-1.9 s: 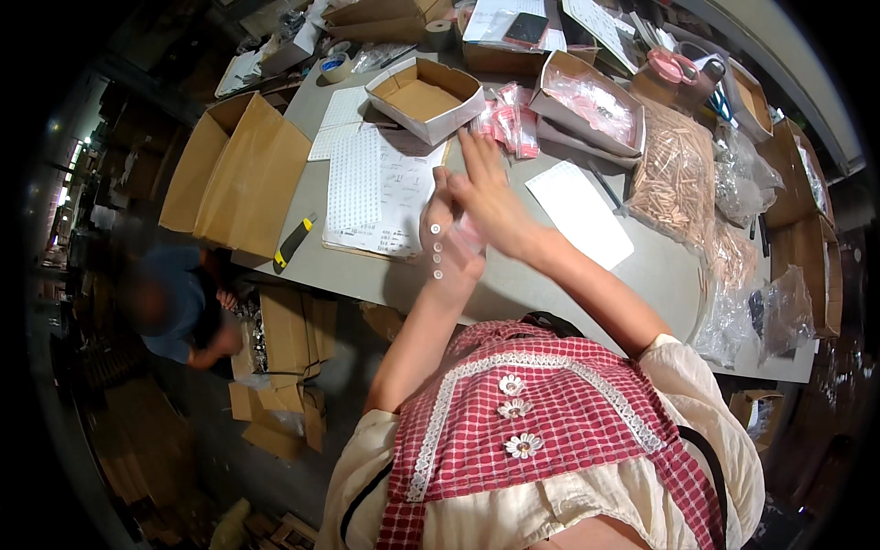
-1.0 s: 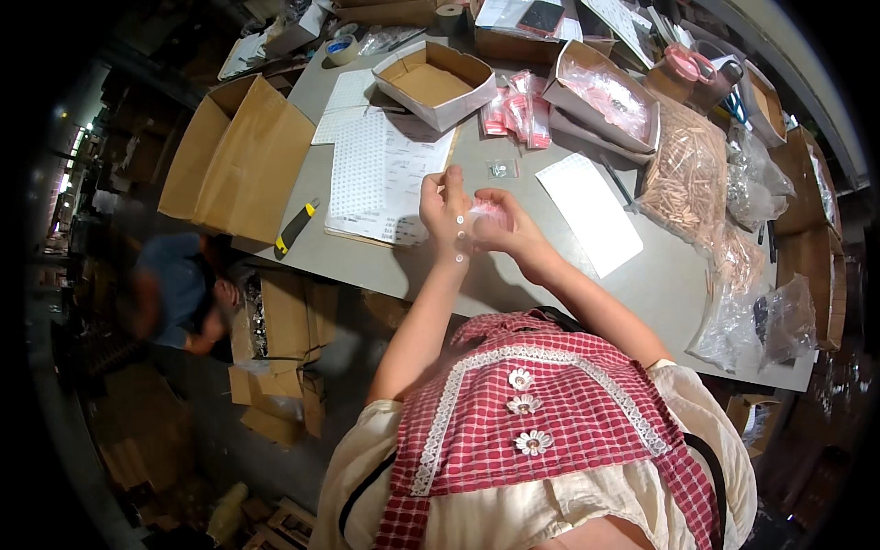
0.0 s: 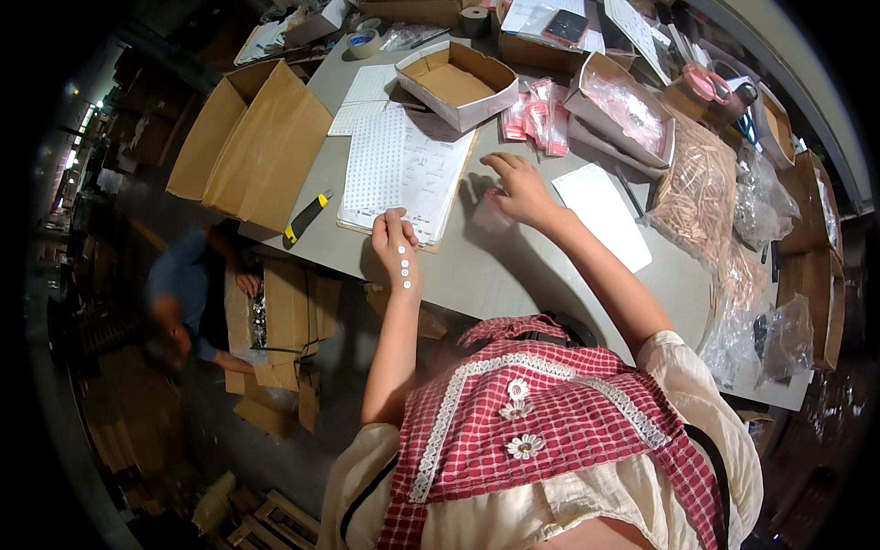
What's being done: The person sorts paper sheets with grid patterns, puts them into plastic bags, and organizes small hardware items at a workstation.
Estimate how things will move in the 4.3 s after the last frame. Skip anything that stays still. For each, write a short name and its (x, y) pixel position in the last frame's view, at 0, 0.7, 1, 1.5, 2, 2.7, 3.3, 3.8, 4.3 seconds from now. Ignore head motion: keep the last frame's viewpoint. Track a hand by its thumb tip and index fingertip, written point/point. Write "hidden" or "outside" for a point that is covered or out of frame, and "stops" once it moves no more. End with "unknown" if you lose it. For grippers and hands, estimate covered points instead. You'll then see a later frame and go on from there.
shallow white cardboard tray with brown interior: (457, 84) (457, 84) (457, 84) (457, 84) (457, 84) (457, 84) (457, 84) (457, 84) (451, 62)
stack of small clear zip bags with red strips: (494, 213) (531, 218) stops
small clear zip bag: hidden hidden hidden hidden hidden (586, 271) (583, 269) (593, 259) (509, 133)
left hand: (390, 207)/(405, 212) (487, 219)/(481, 210) (505, 227)/(500, 214) (511, 228)/(502, 211) (512, 227)/(500, 209) (511, 247)/(520, 241) (496, 246)/(505, 238) (463, 146)/(471, 112) (454, 119)/(454, 90)
right hand: (494, 187)/(483, 162) (516, 259)/(515, 244) (525, 267)/(519, 250) (521, 267)/(529, 250) (519, 272)/(525, 257) (600, 292)/(604, 283) (595, 270)/(604, 263) (596, 258)/(601, 256) (505, 124)/(511, 132)

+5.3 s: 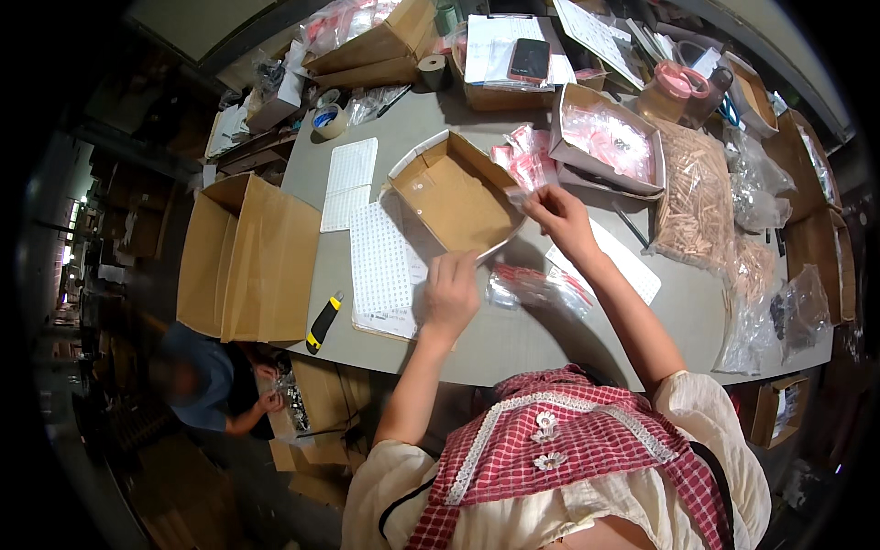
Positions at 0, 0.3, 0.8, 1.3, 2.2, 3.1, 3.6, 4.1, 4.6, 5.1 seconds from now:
small clear bag with metal hardware: (518, 199) (445, 213) stops
small clear zip bag: hidden hidden hidden hidden (586, 304) (465, 221) (465, 221) (465, 221) (465, 221) hidden
small clear zip bag: hidden hidden hidden hidden hidden hidden hidden (581, 293) (560, 255) (466, 225)
left hand: (471, 269)/(475, 253) (490, 273)/(489, 253) (523, 269)/(520, 245) (509, 278)/(499, 260) (529, 325)/(543, 305) (545, 303)/(544, 279) (540, 284)/(543, 274) (544, 296)/(549, 282) (546, 309)/(552, 296) (543, 294)/(544, 280)
right hand: (527, 206)/(531, 208) (515, 248)/(513, 233) (529, 330)/(524, 320) (555, 330)/(553, 325) (596, 311)/(601, 290) (537, 283)/(530, 264) (545, 357)/(540, 344) (592, 301)/(592, 290) (565, 253)/(569, 253) (540, 355)/(535, 339)

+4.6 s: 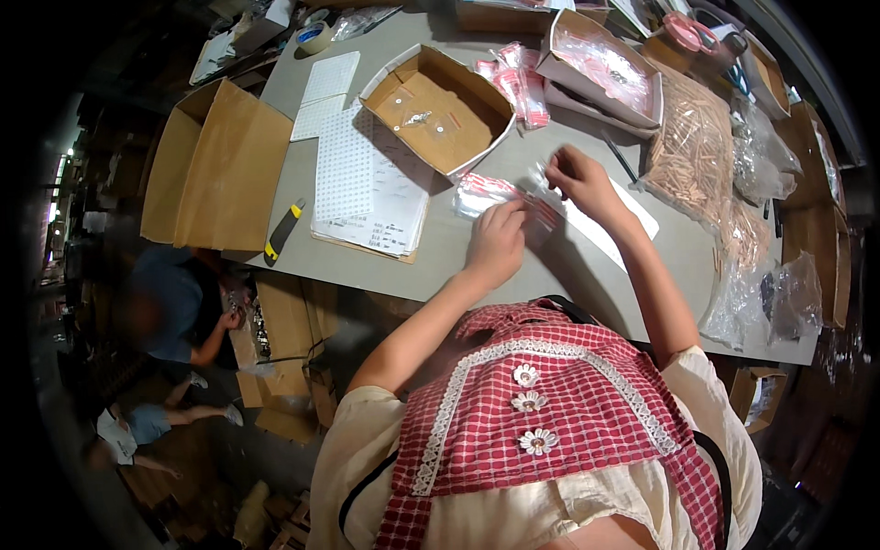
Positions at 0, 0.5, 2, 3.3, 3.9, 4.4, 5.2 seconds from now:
small clear zip bag: (542, 177) (441, 133) (441, 133) hidden hidden hidden hidden
left hand: (520, 231)/(529, 218) (518, 214)/(521, 200) (522, 252)/(550, 240) (446, 148)/(444, 138) (421, 138)/(423, 125) (404, 118)/(409, 108) (517, 230)/(514, 187)
right hand: (546, 171)/(552, 173) (507, 274)/(502, 254) (583, 244)/(585, 231) (636, 244)/(646, 222) (634, 246)/(645, 224) (636, 244)/(646, 225) (618, 257)/(646, 217)

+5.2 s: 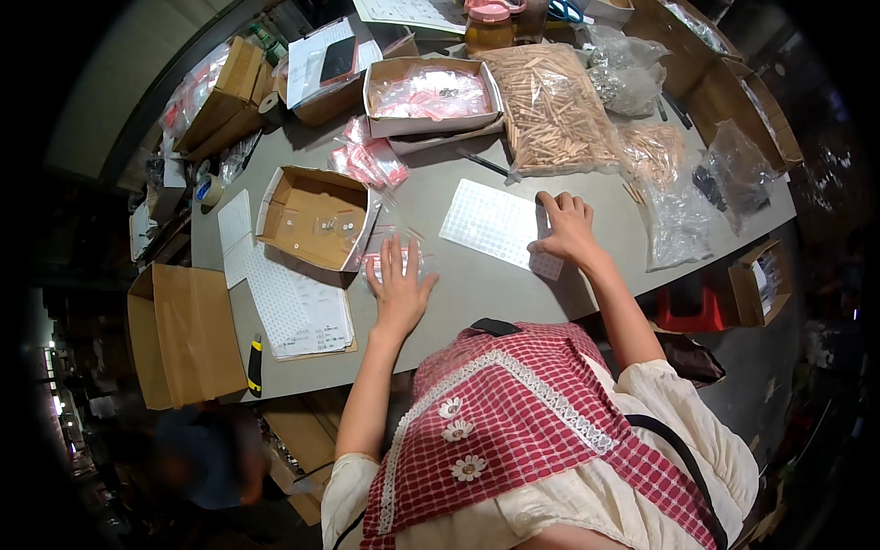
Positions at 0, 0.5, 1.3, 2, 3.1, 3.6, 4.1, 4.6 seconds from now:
white sheet of round stickers: (500, 227) (516, 227) (466, 218) (444, 219) (461, 230) (471, 236) (481, 245) (470, 257)
left hand: (432, 277)/(410, 243) (429, 276)/(407, 247) (443, 257)/(443, 238) (433, 256)/(430, 247) (449, 269)/(448, 254) (458, 273)/(457, 259) (462, 273)/(465, 258) (472, 281)/(479, 267)
right hand: (535, 249)/(543, 197) (551, 233)/(555, 223) (490, 235)/(475, 225) (517, 270)/(508, 267) (509, 257)/(515, 264) (514, 252)/(520, 259) (505, 251)/(497, 240) (487, 281)/(462, 232)

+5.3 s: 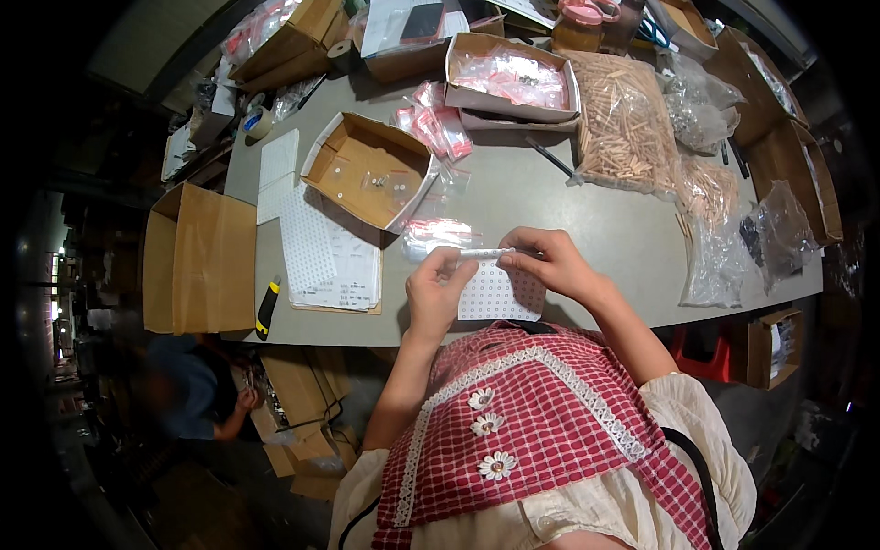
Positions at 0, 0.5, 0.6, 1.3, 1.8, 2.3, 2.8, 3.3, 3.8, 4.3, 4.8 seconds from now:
white sheet of round stickers: (498, 285) (481, 283) (478, 284) (462, 291) (460, 290) (461, 286) (460, 286) (463, 284) (461, 285) (452, 286) (460, 288)
left hand: (468, 267)/(463, 258) (457, 264)/(451, 261) (455, 264)/(449, 262) (432, 280)/(429, 277) (433, 280)/(428, 277) (432, 277)/(425, 275) (433, 276)/(425, 277) (431, 275)/(427, 274) (424, 271)/(422, 265) stops
right hand: (506, 265)/(504, 253) (495, 254)/(483, 243) (491, 256)/(476, 246) (473, 187)/(480, 181) (482, 208)/(475, 196) (481, 185)/(484, 176) (492, 226)/(476, 209) (486, 200)/(474, 184) (480, 194)/(468, 177) (457, 270)/(436, 245) (452, 231)/(448, 221)

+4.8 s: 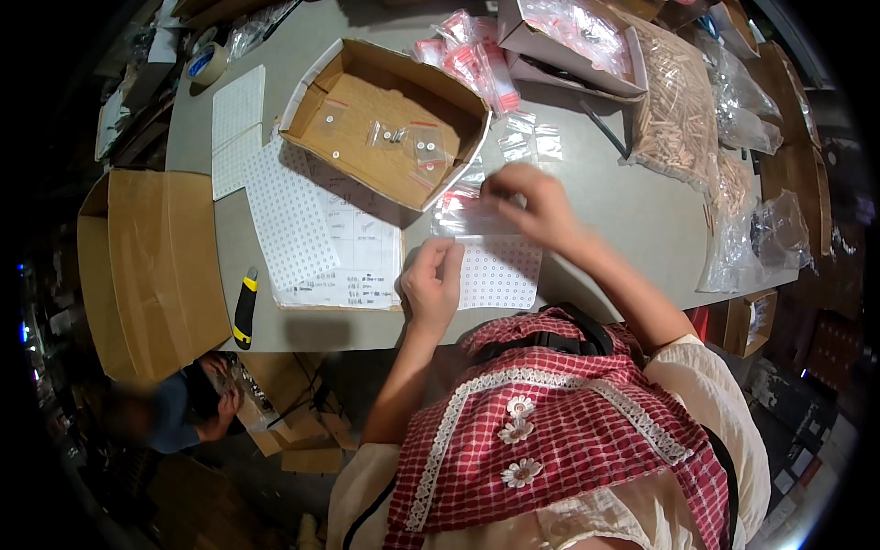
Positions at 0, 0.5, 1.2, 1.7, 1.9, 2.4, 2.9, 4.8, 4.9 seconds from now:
left hand: (454, 248)/(448, 247) (455, 254)/(448, 253) (455, 253)/(449, 252) (451, 252)/(447, 251) (451, 253)/(446, 251) (446, 251)/(442, 248) (445, 244)/(441, 240) (464, 266)/(459, 263) (463, 265)/(459, 262)
right hand: (496, 207)/(489, 194) (491, 161)/(505, 156) (512, 167)/(504, 150) (522, 157)/(510, 128) (547, 169)/(537, 145) (522, 150)/(523, 130) (398, 115)/(393, 97) (553, 234)/(536, 218) (552, 239)/(537, 220)

